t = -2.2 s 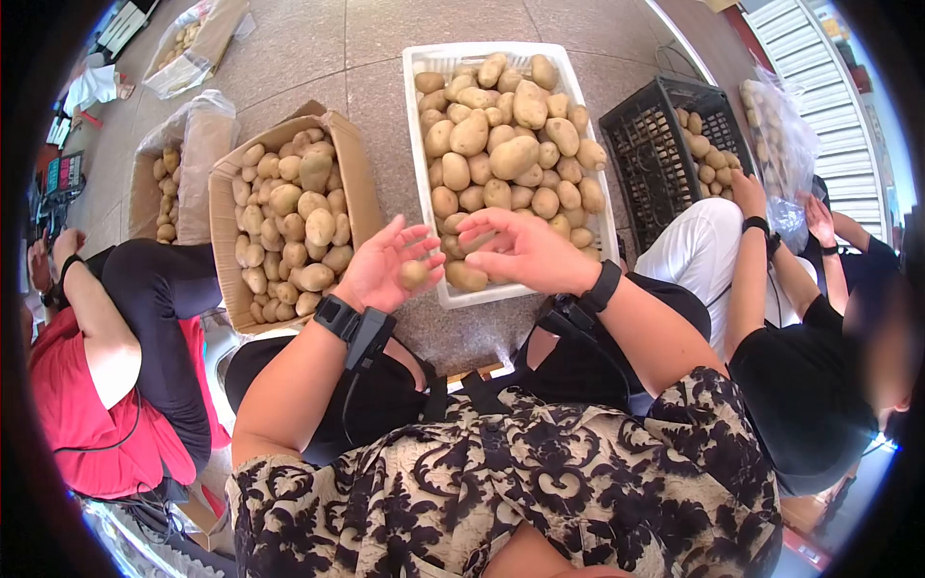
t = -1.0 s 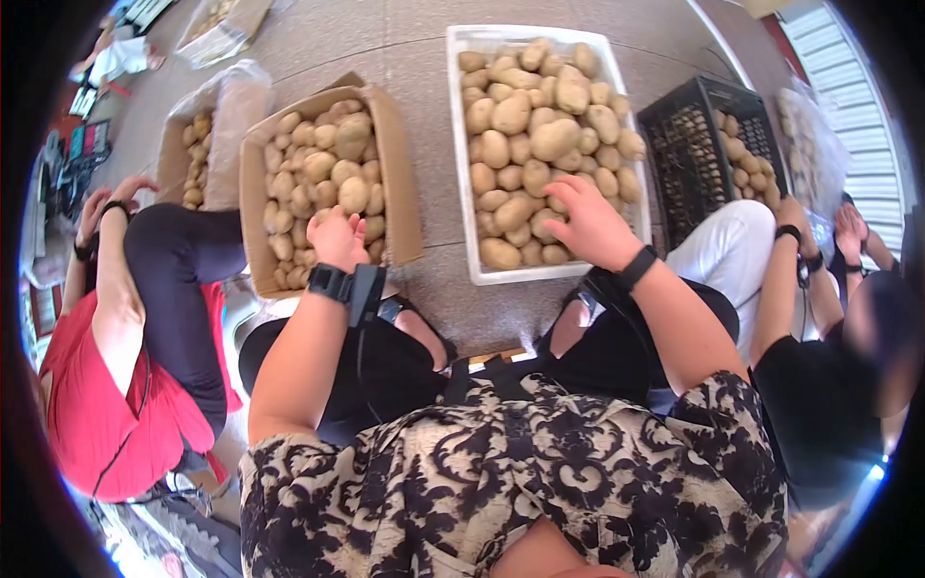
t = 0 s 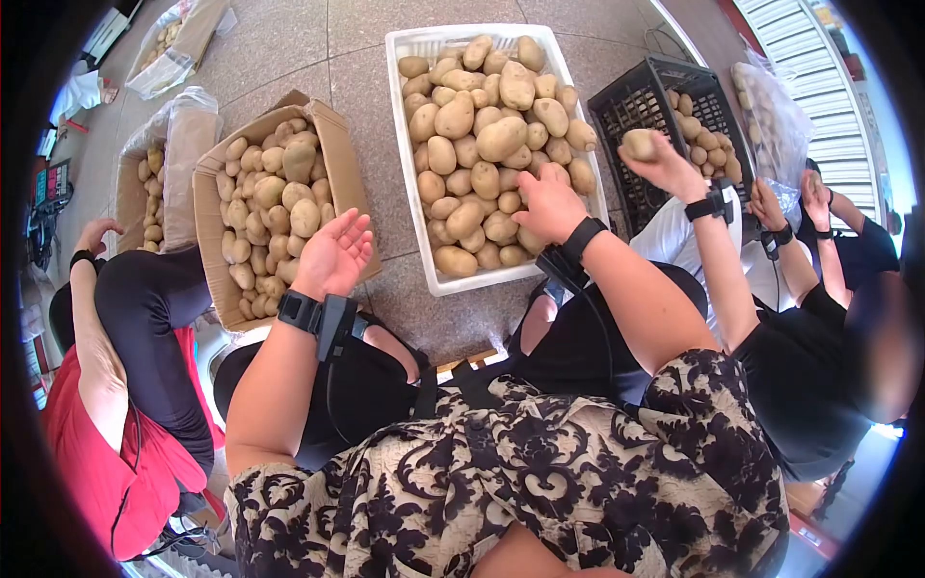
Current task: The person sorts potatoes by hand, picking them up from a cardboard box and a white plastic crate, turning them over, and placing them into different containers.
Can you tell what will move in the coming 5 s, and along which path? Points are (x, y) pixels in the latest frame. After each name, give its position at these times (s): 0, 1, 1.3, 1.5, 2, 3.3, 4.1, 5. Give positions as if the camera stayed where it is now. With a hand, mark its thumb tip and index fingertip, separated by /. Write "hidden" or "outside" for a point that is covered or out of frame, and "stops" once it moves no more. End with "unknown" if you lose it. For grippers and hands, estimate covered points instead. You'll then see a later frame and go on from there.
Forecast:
small brown potato: (554, 173) (374, 258) (339, 254) (320, 255) hidden hidden hidden hidden
pale oval potato: hidden hidden hidden hidden hidden (525, 178) (451, 243) (366, 248)
left hand: (345, 215)/(356, 213) (380, 224)/(389, 234) (341, 226)/(343, 236) (319, 231)/(323, 240) (282, 233)/(288, 237) (328, 210)/(341, 209) (404, 226)/(425, 232) (359, 222)/(376, 226)
right hand: (521, 217)/(525, 184) (469, 229)/(455, 190) (477, 226)/(466, 193) (477, 227)/(466, 193) (489, 230)/(479, 197) (521, 197)/(530, 161) (441, 269)/(455, 231) (453, 280)/(441, 241)

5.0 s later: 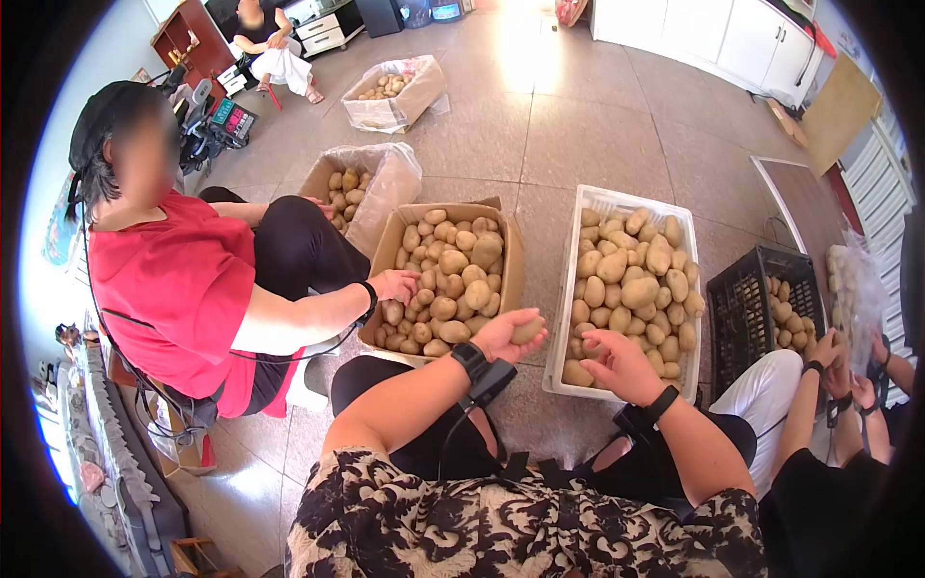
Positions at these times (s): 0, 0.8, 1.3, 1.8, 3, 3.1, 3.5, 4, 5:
long tan potato: hidden hidden hidden hidden (617, 327) (606, 332) (572, 348) (526, 346) (421, 319)
left hand: (533, 309)/(541, 318) (454, 302)/(451, 294) (454, 314)/(451, 313) (472, 294)/(468, 296) (524, 314)/(534, 322) (534, 319)/(544, 327) (559, 333)/(570, 342) (541, 329)/(539, 319) (455, 301)/(438, 299)
right hand: (587, 366)/(589, 337) (597, 365)/(596, 341) (604, 366)/(605, 343) (645, 335)/(656, 311) (618, 338)/(624, 318) (609, 340)/(614, 322) (585, 352)/(585, 335) (573, 367)/(567, 348) (588, 367)/(584, 351)

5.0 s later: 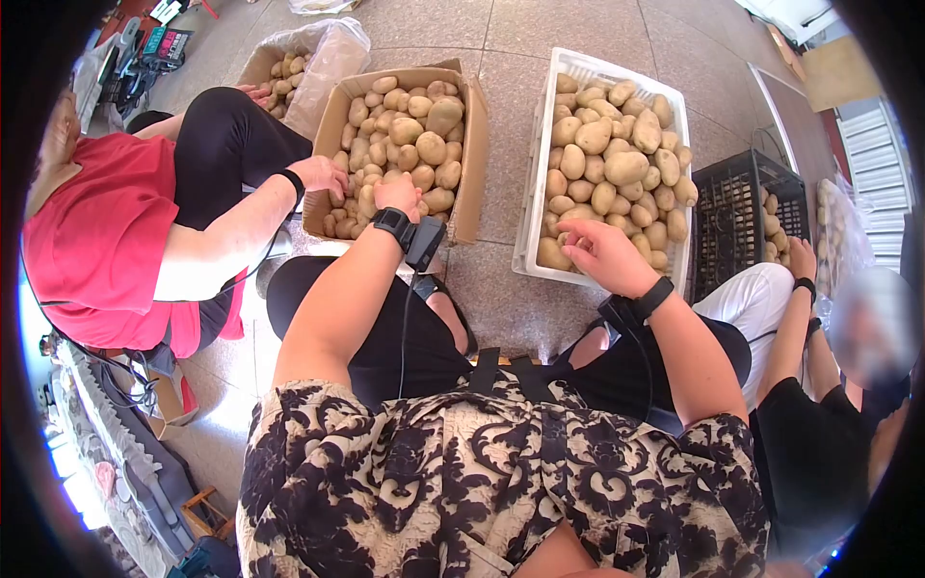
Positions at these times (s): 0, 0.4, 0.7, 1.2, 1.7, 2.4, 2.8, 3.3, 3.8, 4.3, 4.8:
long tan potato: (370, 199) (357, 186) (360, 186) hidden hidden hidden hidden hidden hidden hidden hidden
large oblong potato: hidden hidden hidden hidden (577, 248) (556, 237) (507, 229) (419, 171) (373, 169) hidden hidden
left hand: (409, 175)/(389, 175) (397, 178)/(386, 174) (406, 201)/(404, 190) (422, 170)/(401, 162) (451, 174)/(455, 178) (537, 201)/(547, 207) (514, 190)/(515, 196) (401, 152)/(393, 160) (391, 188)/(380, 185) (392, 173)/(381, 176) (423, 159)/(426, 166)
right hand: (571, 250)/(565, 230) (573, 250)/(568, 231) (574, 250)/(569, 231) (580, 250)/(577, 233) (586, 269)/(582, 232) (558, 249)/(554, 224) (551, 246)/(540, 215) (567, 242)/(562, 223) (578, 248)/(575, 229) (578, 251)/(577, 233) (601, 240)/(610, 213)

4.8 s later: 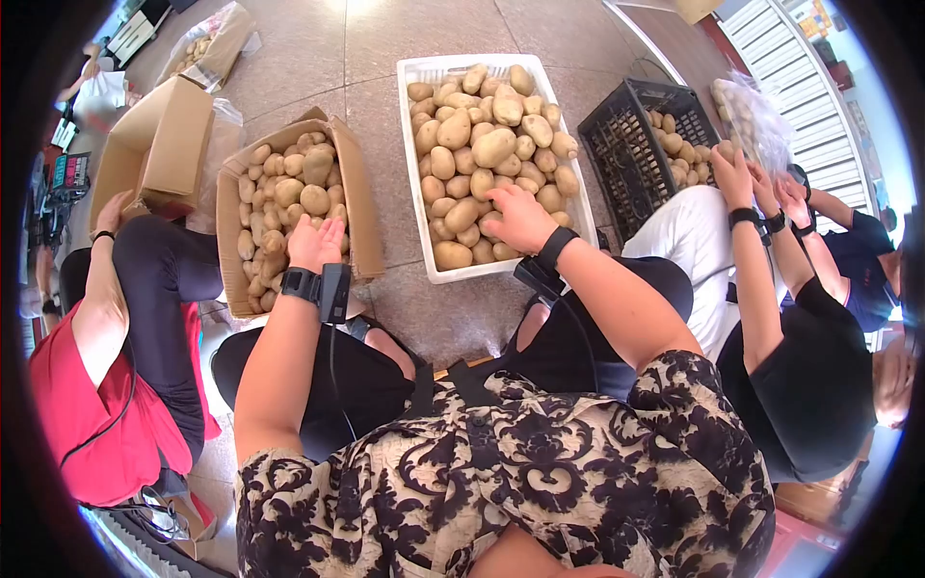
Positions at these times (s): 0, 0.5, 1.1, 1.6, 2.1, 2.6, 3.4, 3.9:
small tan potato: hidden hidden hidden hidden (534, 222) (528, 217) (519, 209) (452, 232)
left hand: (305, 214)/(313, 219) (339, 211)/(347, 215) (390, 225)/(400, 225) (429, 206)/(435, 206) (449, 203)/(456, 204) (431, 224)/(437, 222) (441, 216)/(448, 217) (423, 213)/(432, 221)
right hand: (487, 225)/(488, 197) (492, 239)/(492, 207) (495, 234)/(498, 211) (527, 236)/(534, 204) (528, 242)/(537, 208) (518, 234)/(535, 210) (510, 231)/(524, 198) (462, 234)/(456, 207)

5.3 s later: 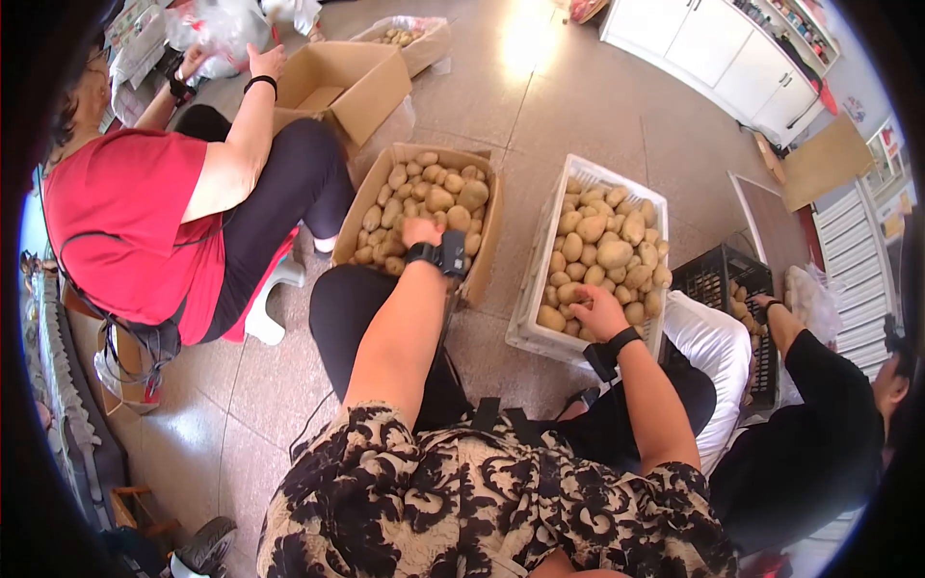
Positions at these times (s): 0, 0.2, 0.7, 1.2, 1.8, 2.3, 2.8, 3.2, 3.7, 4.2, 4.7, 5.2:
small tan potato: hidden hidden hidden hidden (594, 309) (553, 297) hidden hidden hidden hidden hidden hidden
left hand: (436, 224)/(432, 233) (420, 218)/(420, 227) (514, 242)/(524, 245) (557, 281)/(569, 290) (560, 283)/(571, 291) (561, 276)/(567, 279) (486, 239)/(495, 248) (438, 232)/(456, 237) (431, 238)/(454, 242) (453, 240)/(469, 241) (520, 260)/(533, 266) (532, 272)/(545, 281)
right hand: (573, 308)/(579, 291) (574, 310)/(580, 292) (581, 319)/(589, 296) (583, 330)/(586, 306) (583, 321)/(596, 304) (574, 304)/(575, 287) (573, 312)/(578, 294) (573, 316)/(578, 297) (573, 320)/(579, 300) (573, 320)/(580, 299) (570, 311)/(573, 285) (576, 304)/(583, 288)

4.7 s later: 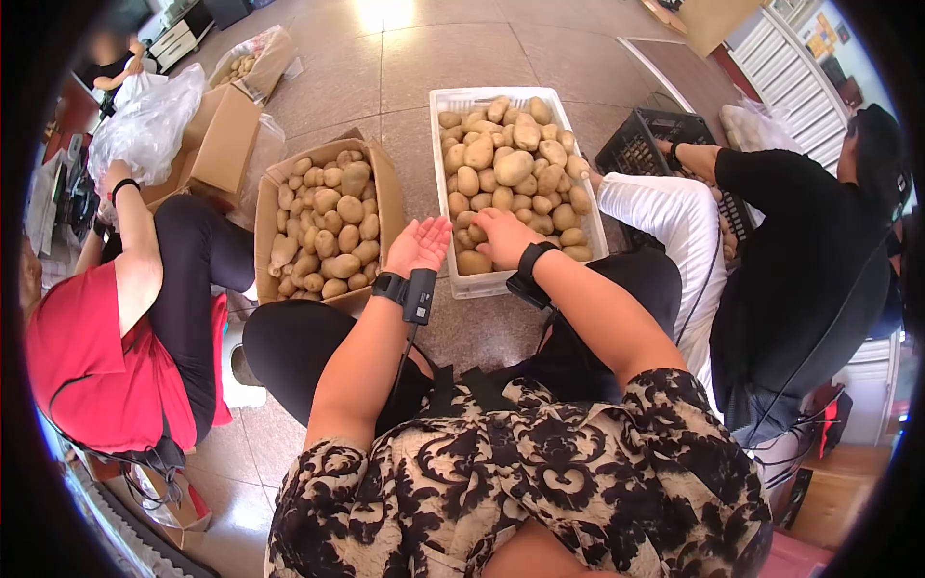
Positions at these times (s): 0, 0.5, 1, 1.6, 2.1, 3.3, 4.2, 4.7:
small oval potato: hidden hidden (479, 221) (403, 234) (348, 236) hidden hidden hidden
pale round potato: hidden hidden hidden hidden hidden hidden (519, 188) (499, 231)
left hand: (412, 221)/(429, 221) (430, 227)/(448, 229) (436, 227)/(452, 230) (390, 218)/(403, 221) (333, 241)/(342, 238) (436, 227)/(452, 228) (441, 232)/(456, 231) (447, 232)/(460, 232)
right hand: (484, 248)/(476, 220) (490, 237)/(491, 218) (481, 238)/(490, 220) (468, 251)/(465, 234) (471, 256)/(468, 241) (511, 190)/(511, 155) (516, 210)/(530, 187) (504, 253)/(512, 226)

